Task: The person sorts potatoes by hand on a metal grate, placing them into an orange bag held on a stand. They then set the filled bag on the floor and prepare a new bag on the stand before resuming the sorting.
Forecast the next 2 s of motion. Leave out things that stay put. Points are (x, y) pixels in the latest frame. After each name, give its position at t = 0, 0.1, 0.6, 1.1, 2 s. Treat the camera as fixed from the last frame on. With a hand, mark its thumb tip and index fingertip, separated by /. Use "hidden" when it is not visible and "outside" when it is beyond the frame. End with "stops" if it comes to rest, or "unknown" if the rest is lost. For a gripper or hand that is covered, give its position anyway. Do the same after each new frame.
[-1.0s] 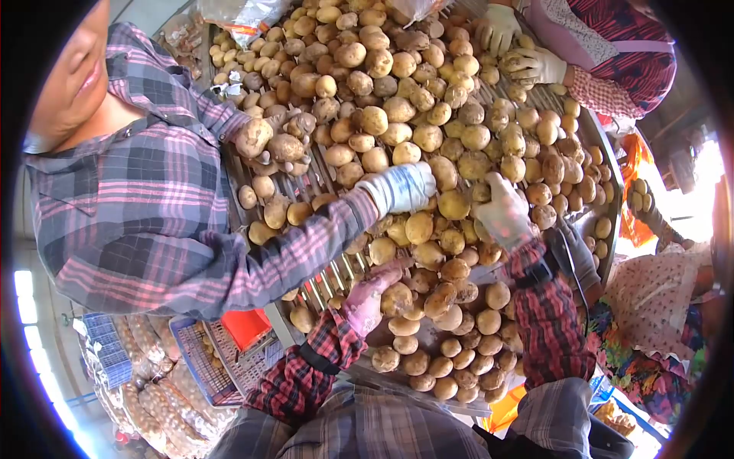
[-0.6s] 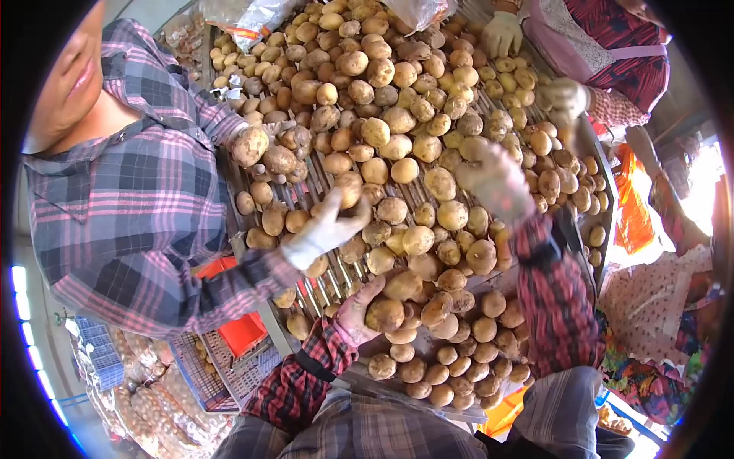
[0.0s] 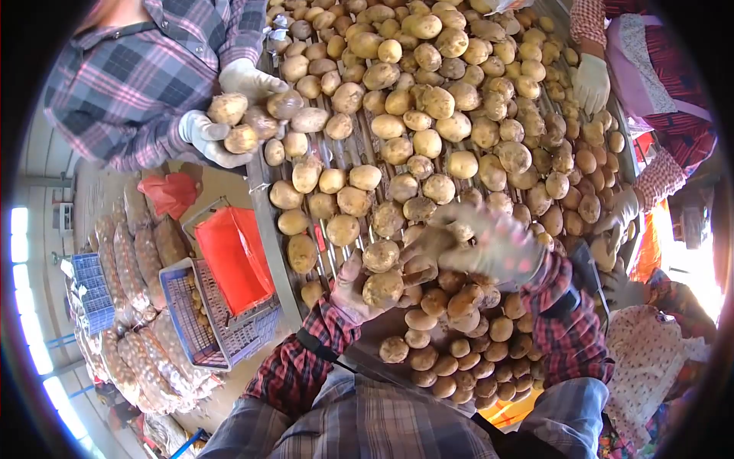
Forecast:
handful of large yellow-brown potatoes: (382, 275) (370, 286) (318, 317) (175, 346) hidden
yellow-brown potato: hidden (451, 225) (406, 245) (169, 340) hidden
left hand: (352, 257)/(404, 242) (343, 261)/(392, 250) (290, 284)/(328, 280) (171, 368)/(180, 355) (402, 196)/(412, 168)
right hand: (445, 242)/(451, 199) (427, 245)/(439, 201) (410, 255)/(415, 225) (196, 366)/(195, 346) (406, 328)/(428, 292)

